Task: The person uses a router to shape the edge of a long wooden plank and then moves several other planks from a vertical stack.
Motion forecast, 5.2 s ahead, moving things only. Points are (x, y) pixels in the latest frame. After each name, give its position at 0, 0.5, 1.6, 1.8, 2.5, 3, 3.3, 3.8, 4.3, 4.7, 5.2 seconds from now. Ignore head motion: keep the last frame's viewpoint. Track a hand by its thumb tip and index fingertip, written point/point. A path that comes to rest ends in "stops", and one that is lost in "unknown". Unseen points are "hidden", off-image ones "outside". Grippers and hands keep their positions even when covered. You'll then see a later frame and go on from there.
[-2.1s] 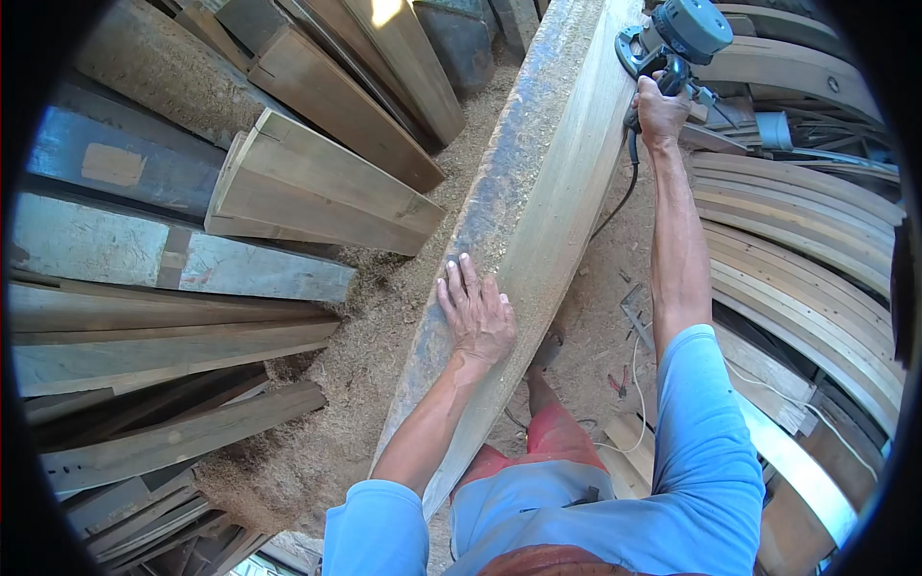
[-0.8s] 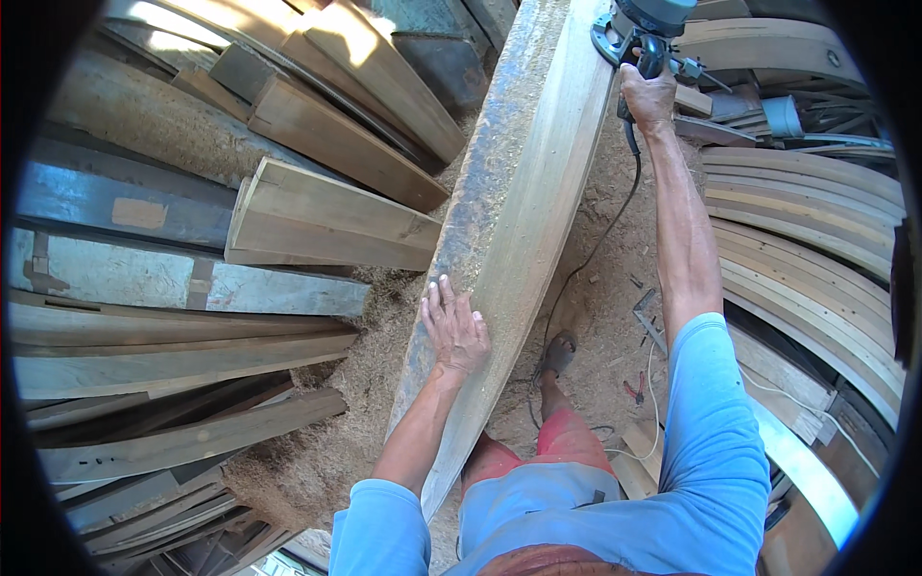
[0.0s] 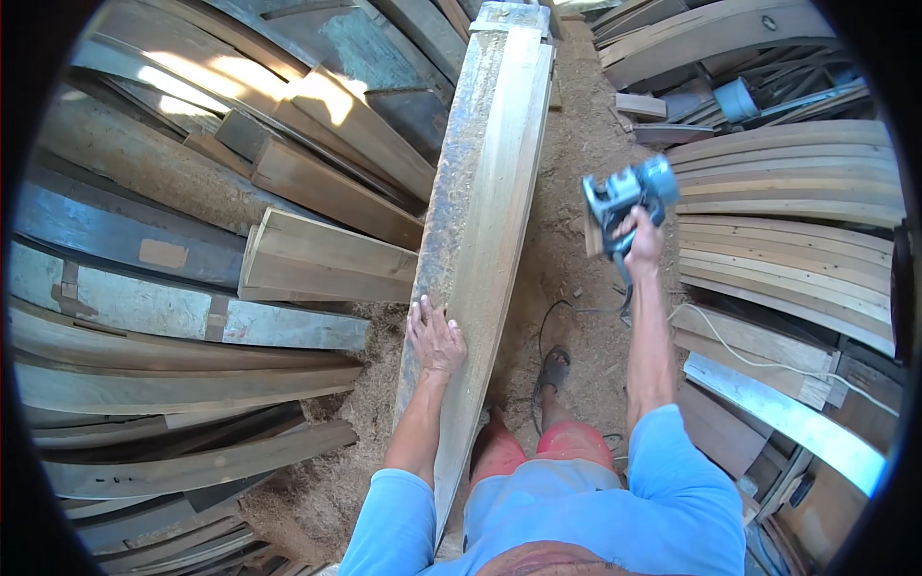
blue electric router: (628, 202) (596, 359) (576, 365) (572, 363) (569, 364) (542, 390) (532, 406) (525, 429) (522, 445) (513, 446) (521, 470)
long pale grooved wooden plank: (480, 288) (480, 288) (427, 348) (415, 405) (408, 453) (408, 447) (406, 460) (402, 481) (403, 496) (402, 497) (392, 503)
left hand: (453, 324)/(439, 307) (482, 363)/(445, 336) (428, 372)/(412, 342) (409, 425)/(398, 407) (421, 464)/(402, 459) (421, 461)/(399, 452) (418, 468)/(400, 455) (399, 509)/(396, 501) (401, 524)/(396, 514) (408, 542)/(393, 535) (401, 540)/(387, 538)
right hand: (634, 207)/(633, 220) (599, 361)/(597, 370) (581, 367)/(581, 376) (579, 362)/(581, 371) (576, 358)/(578, 364) (550, 384)/(553, 392) (541, 402)/(542, 409) (534, 423)/(533, 433) (530, 439)/(532, 447) (527, 438)/(529, 448) (531, 463)/(533, 469)

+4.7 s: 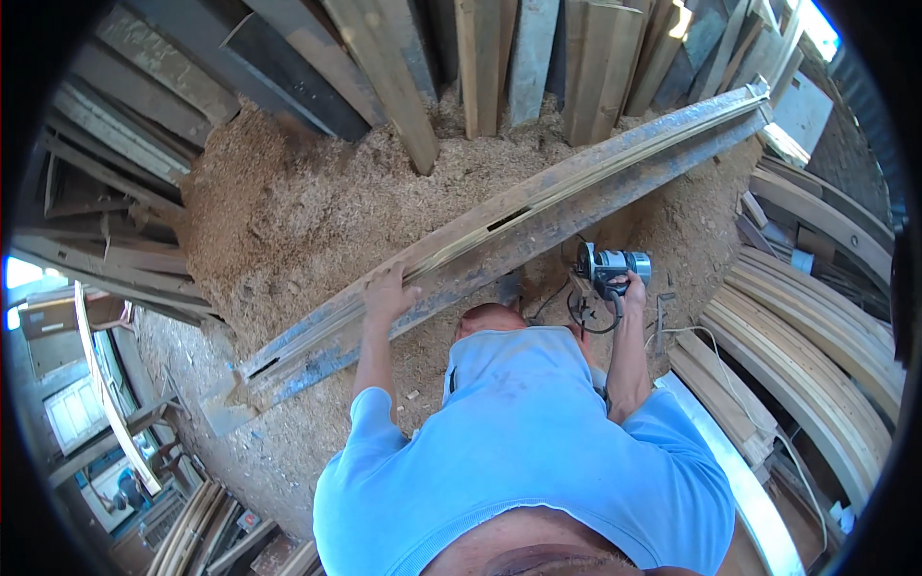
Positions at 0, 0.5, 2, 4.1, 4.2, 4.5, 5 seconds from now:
blue electric router: (611, 268) (582, 305) (522, 329) (489, 333) (490, 336) (504, 348) (519, 363)
long pale grooved wooden plank: (504, 217) (495, 211) (464, 235) (393, 283) stops
left hand: (414, 290)/(402, 269) (412, 279)/(398, 265) (435, 232)/(434, 235) (338, 337)/(333, 313) (338, 337)/(333, 312) (340, 341)/(337, 316) (339, 336)/(338, 318)
right hand: (628, 269)/(628, 275) (596, 303)/(597, 308) (535, 328)/(534, 334) (505, 330)/(506, 335) (505, 332)/(506, 337) (518, 345)/(518, 350) (534, 360)/(532, 369)

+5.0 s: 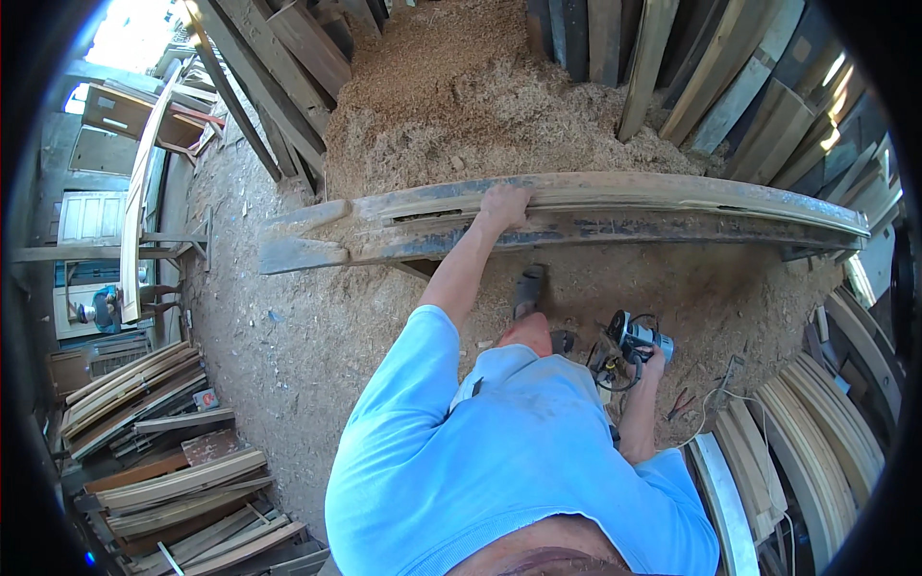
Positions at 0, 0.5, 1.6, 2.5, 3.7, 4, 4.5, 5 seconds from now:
blue electric router: (640, 340) (618, 342) (521, 357) (483, 363) (488, 327) (456, 306) (441, 284) (437, 271)
long pale grooved wooden plank: (619, 193) (622, 192) (648, 222) (629, 212) (517, 231) (493, 216) stops
left hand: (516, 216)/(524, 199) (519, 223)/(528, 202) (514, 255)/(541, 211) (515, 255)/(548, 219) (451, 226)/(470, 203) (450, 214)/(462, 200) (453, 218)/(465, 207) (450, 220)/(465, 208)
right hand: (653, 343)/(651, 349) (629, 347)/(621, 353) (521, 361)/(513, 363) (480, 369)/(473, 371) (435, 337)/(454, 340) (403, 319)/(422, 321) (390, 299)/(400, 300) (376, 263)/(389, 271)

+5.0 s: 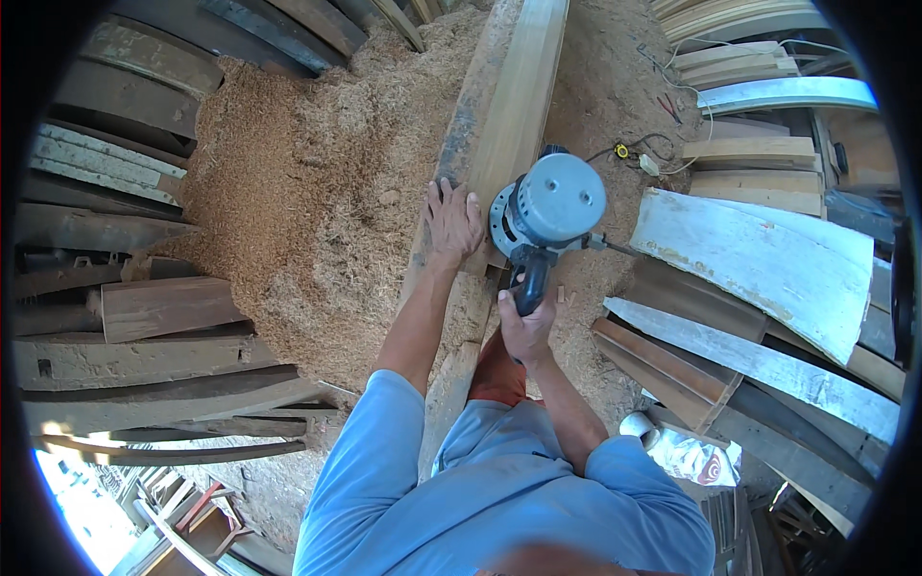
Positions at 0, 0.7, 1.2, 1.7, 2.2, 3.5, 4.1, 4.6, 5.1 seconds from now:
blue electric router: (547, 213) (552, 155) (555, 120) (563, 79) (566, 49) (578, 0) outside outside outside
left hand: (473, 197)/(459, 184) (482, 199)/(461, 183) (481, 188)/(463, 182) (483, 177)/(464, 169) (483, 168)/(464, 160) (502, 125)/(485, 120) (518, 74)/(498, 71) (524, 41)/(505, 40) (525, 34)/(507, 33)
right hand: (504, 294)/(520, 281) (506, 228)/(522, 216) (515, 188)/(530, 175) (526, 137)/(539, 126) (534, 100)/(546, 91) (555, 36)/(565, 30) (560, 10)/(568, 7) outside outside

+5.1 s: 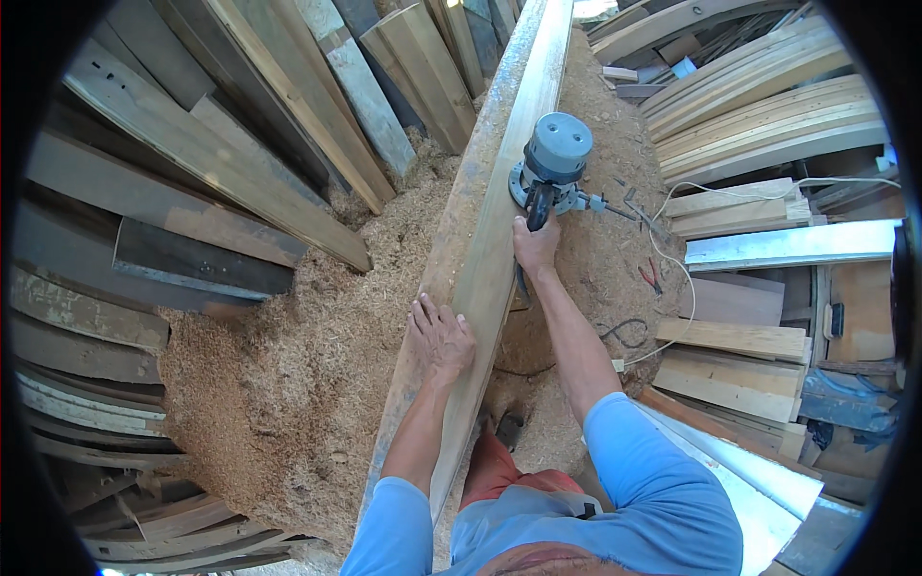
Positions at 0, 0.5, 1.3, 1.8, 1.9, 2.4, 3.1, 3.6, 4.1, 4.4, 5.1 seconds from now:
blue electric router: (552, 164) (558, 136) (563, 101) (567, 81) (567, 77) (570, 60) (572, 38) (575, 26) (574, 20) (577, 12) (579, 0)
left hand: (460, 318)/(441, 309) (471, 298)/(451, 288) unknown
right hand: (521, 218)/(532, 205) (532, 187)/(542, 175) (539, 144)/(549, 134) (545, 121)/(553, 114) (546, 116)/(554, 109) (549, 94)/(557, 90) (554, 67)/(561, 63) (560, 53)/(566, 49) (562, 44)/(567, 40) (565, 35)/(569, 33) (567, 21)/(571, 20)

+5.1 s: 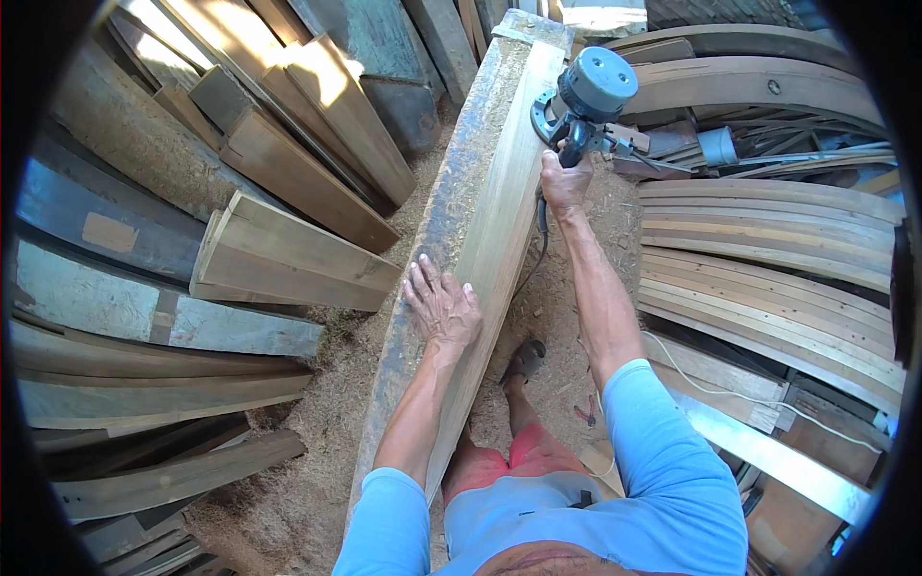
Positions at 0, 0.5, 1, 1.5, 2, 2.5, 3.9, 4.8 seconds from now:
blue electric router: (588, 101) (592, 73) (591, 67) (596, 66) (633, 125) (588, 265) (590, 291) (590, 291)
long pale grooved wooden plank: (486, 281) (486, 281) (486, 281) (486, 281) (486, 281) (486, 281) (452, 287) (414, 369)
left hand: (466, 289)/(442, 274) (465, 294)/(442, 279) (461, 295)/(439, 281) (453, 297)/(432, 283) (447, 298)/(427, 278) (440, 301)/(420, 275) (432, 293)/(406, 273) (408, 397)/(400, 361)
right hand: (549, 152)/(559, 145) (559, 117)/(567, 114) (560, 111)/(570, 102) (580, 115)/(586, 104) (632, 144)/(633, 141) (596, 256)/(596, 261) (570, 334)/(570, 327) (529, 399)/(527, 394)

